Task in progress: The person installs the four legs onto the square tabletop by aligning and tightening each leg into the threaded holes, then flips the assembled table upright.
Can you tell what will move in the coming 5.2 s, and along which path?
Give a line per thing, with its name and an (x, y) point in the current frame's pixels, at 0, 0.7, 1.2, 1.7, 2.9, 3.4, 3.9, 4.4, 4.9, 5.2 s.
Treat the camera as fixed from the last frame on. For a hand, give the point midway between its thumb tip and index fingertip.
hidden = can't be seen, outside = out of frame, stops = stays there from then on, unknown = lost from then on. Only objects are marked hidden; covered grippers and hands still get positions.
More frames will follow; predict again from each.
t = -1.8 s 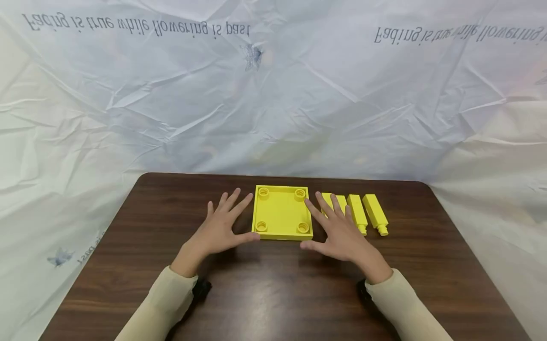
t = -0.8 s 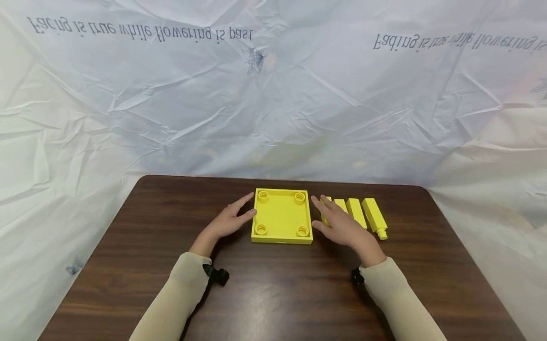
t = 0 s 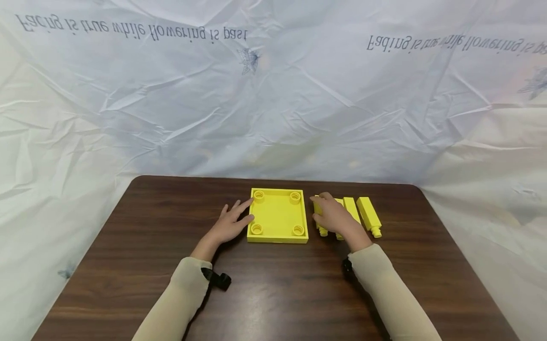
yellow square table leg: (320, 214) (320, 215) (319, 214) (319, 212) (318, 209) (314, 207) (311, 206) (307, 209) stops

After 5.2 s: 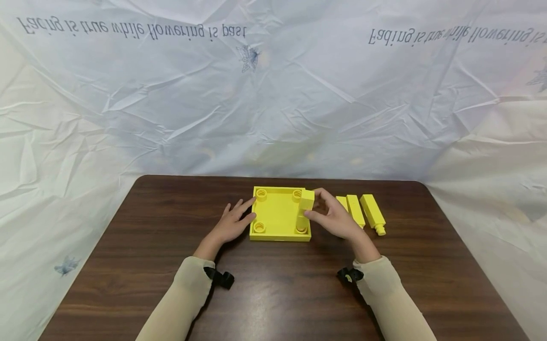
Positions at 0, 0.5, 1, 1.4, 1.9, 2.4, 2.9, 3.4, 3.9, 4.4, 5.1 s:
right hand: (308, 209) (307, 210) (307, 211) (307, 211) (304, 211) (302, 213) (301, 214) (302, 218) (304, 217) (310, 219) (309, 221)

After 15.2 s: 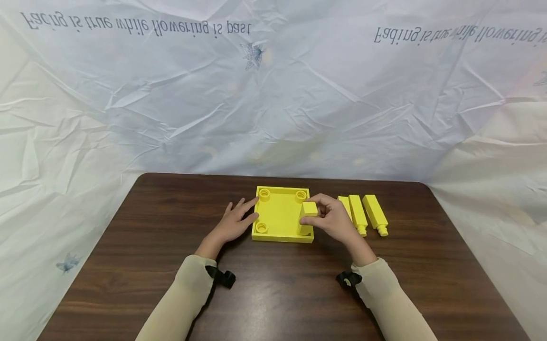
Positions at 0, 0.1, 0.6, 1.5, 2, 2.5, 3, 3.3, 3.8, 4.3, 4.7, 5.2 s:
right hand: (304, 214) (304, 213) (306, 213) (311, 221) (316, 220) (315, 220) (314, 217) (305, 212) (304, 214) (304, 215) (306, 214) (308, 213)

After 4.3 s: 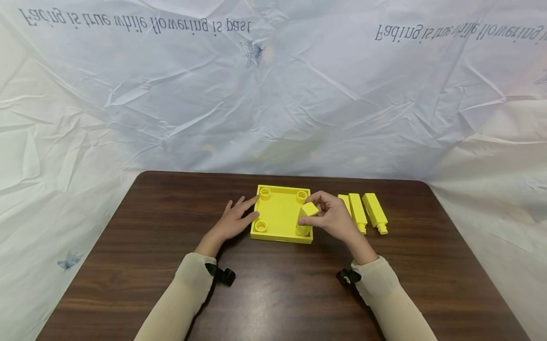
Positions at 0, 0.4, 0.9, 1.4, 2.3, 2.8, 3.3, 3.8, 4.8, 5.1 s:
right hand: (304, 214) (307, 213) (309, 213) (305, 216) (302, 219) (303, 219) (303, 218) (302, 222) (326, 192) (332, 193)

